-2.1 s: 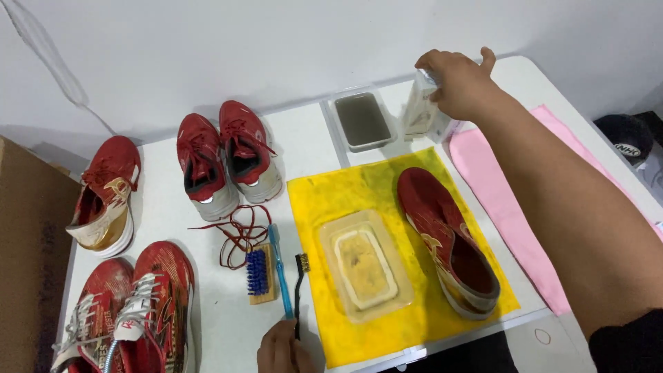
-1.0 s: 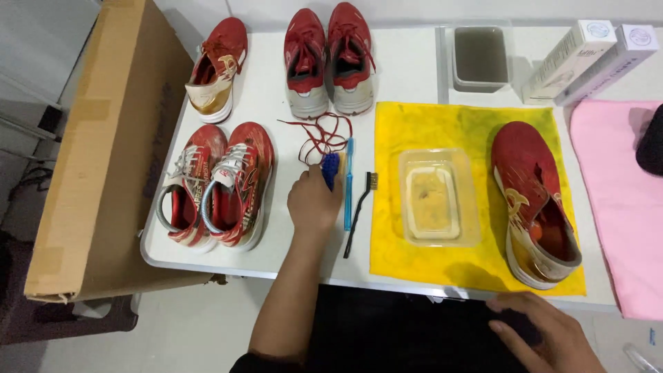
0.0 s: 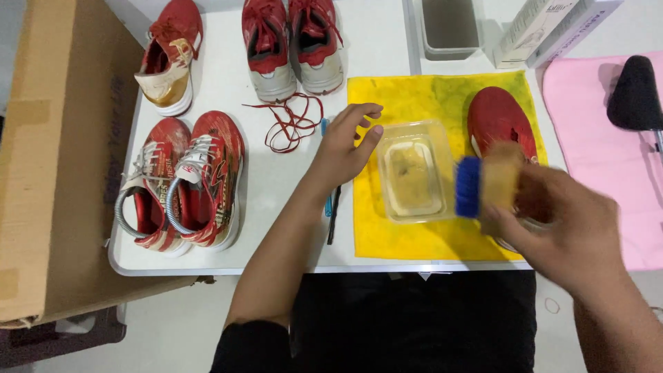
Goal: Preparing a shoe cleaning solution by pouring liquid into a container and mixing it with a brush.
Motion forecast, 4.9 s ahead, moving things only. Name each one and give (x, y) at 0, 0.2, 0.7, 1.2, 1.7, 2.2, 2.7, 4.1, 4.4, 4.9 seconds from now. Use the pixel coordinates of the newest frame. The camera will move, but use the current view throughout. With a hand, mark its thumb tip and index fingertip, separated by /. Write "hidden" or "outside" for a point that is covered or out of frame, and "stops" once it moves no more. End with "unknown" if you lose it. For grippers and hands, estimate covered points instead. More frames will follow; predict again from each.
wooden brush with blue bristles: (489, 188) (420, 153) (402, 170) (414, 165) (407, 153) (402, 165) (417, 162) (402, 154) (410, 155) (398, 164)
left hand: (382, 129)/(381, 116) (372, 131)/(377, 121) (372, 133)/(377, 132) stops
right hand: (486, 216)/(508, 183) (413, 168)/(442, 150) (398, 184)/(408, 153) (403, 178)/(416, 151) (398, 166)/(411, 142) (392, 176)/(408, 153) (403, 172)/(419, 147) (398, 169)/(409, 143) (400, 168)/(415, 146) (391, 175)/(402, 148)

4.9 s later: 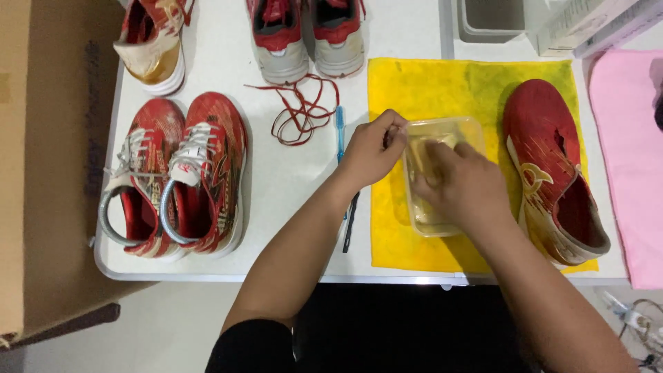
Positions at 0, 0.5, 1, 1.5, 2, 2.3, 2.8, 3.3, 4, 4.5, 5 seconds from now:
wooden brush with blue bristles: (426, 164) (447, 163) (426, 153) (441, 171) (432, 150) (443, 154) (425, 166) (448, 162) (444, 159) (425, 160) (445, 163)
right hand: (419, 176)/(432, 145) (433, 175)/(450, 148) (418, 170)/(433, 141) (427, 183)/(441, 155) (421, 163)/(440, 137) (431, 168)/(448, 142) (416, 178)/(431, 148) (432, 174)/(452, 152) (430, 176)/(448, 155) (416, 174)/(437, 157) (433, 177)/(449, 154)

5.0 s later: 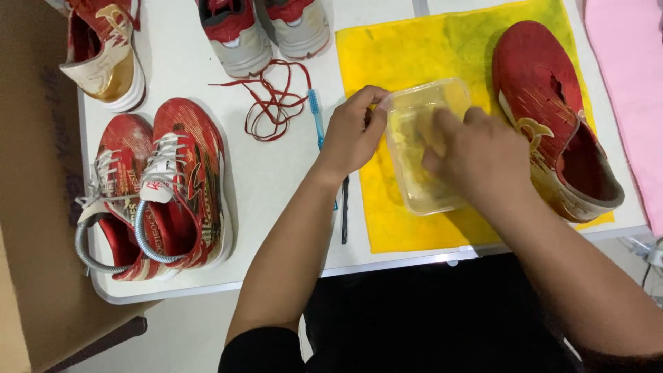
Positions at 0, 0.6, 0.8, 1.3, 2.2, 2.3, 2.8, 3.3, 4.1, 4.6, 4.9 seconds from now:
wooden brush with blue bristles: (435, 135) (415, 146) (427, 125) (417, 146) (432, 126) (414, 123) (436, 148) (487, 119) (418, 146) (424, 149) (411, 133)
right hand: (423, 152)/(438, 124) (410, 164)/(422, 130) (421, 147)/(436, 114) (411, 163)/(421, 127) (427, 146)/(441, 113) (415, 147)/(425, 113) (423, 161)/(439, 128) (484, 136)/(501, 99) (411, 159)/(424, 126) (414, 159)/(430, 125) (404, 146)/(419, 111)

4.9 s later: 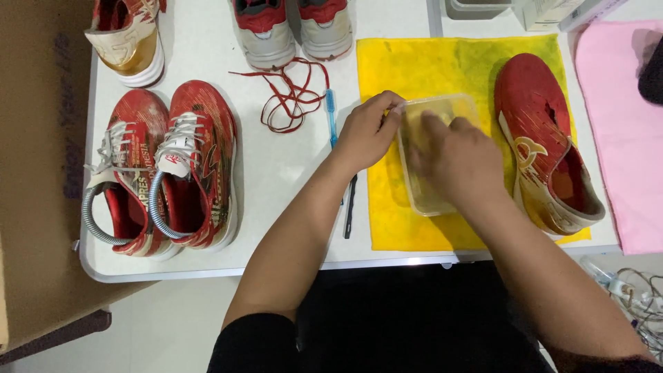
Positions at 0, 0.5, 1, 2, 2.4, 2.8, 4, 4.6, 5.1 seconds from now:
wooden brush with blue bristles: (421, 140) (422, 150) (428, 153) (427, 132) (425, 136) (423, 150) (432, 149) (421, 139) (439, 144)
right hand: (414, 151)/(429, 121) (413, 159)/(430, 130) (421, 162)/(437, 132) (418, 145)/(436, 117) (412, 152)/(432, 118) (413, 162)/(430, 131) (422, 158)/(440, 131) (413, 154)/(428, 123) (423, 158)/(441, 127)

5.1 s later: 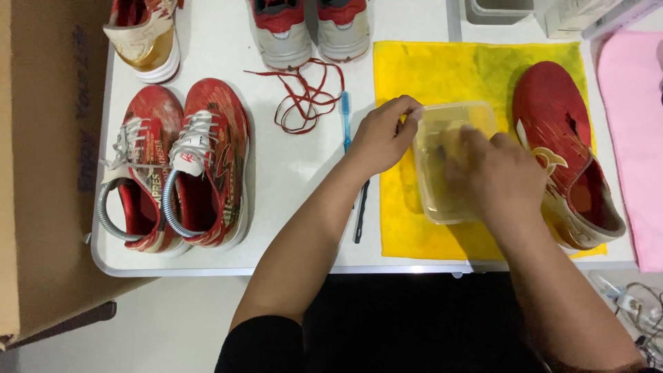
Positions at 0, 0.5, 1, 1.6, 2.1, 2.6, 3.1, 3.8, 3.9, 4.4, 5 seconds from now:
wooden brush with blue bristles: (456, 151) (438, 150) (451, 156) (440, 154) (448, 138) (447, 151) (443, 146) (537, 153) (541, 157) (461, 129) (442, 119)
shallow clear plastic container: (459, 162) (457, 162) (457, 161) (458, 160) (457, 162) (455, 159) (457, 162) (458, 159) (448, 149) (448, 146) (444, 145)
left hand: (416, 114)/(425, 112) (416, 112)/(424, 111) (413, 115)/(423, 110) (414, 113)/(422, 110) (415, 112)/(423, 109) (414, 111)/(422, 108) (416, 110)/(423, 108) (416, 108)/(407, 110) (406, 100)/(401, 104) (408, 99)/(406, 101) (402, 99)/(404, 102)
right hand: (439, 165)/(458, 134) (429, 162)/(443, 129) (445, 175)/(457, 147) (431, 169)/(446, 136) (440, 150)/(456, 123) (437, 165)/(450, 136) (434, 157)/(450, 127) (567, 158)/(555, 141) (577, 163)/(555, 142) (450, 140)/(467, 112) (429, 140)/(444, 127)

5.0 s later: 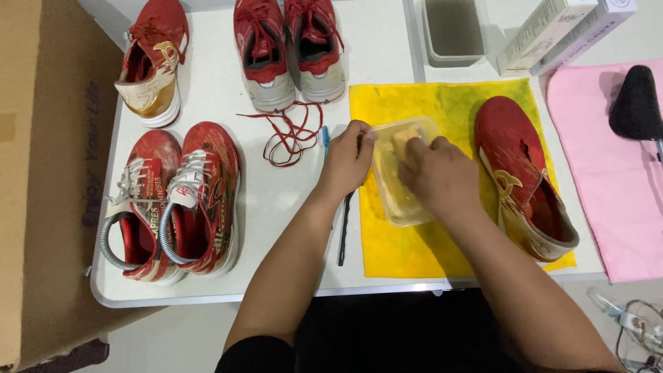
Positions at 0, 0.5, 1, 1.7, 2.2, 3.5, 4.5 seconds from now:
wooden brush with blue bristles: (408, 148) (397, 159) (405, 177) (401, 175) (408, 160) (393, 163) (408, 152)
right hand: (398, 167)/(412, 155) (388, 170)/(404, 162) (397, 184)/(409, 169) (392, 183)/(408, 173) (402, 171)/(418, 161) (390, 177)/(402, 163) (401, 168)/(417, 160)

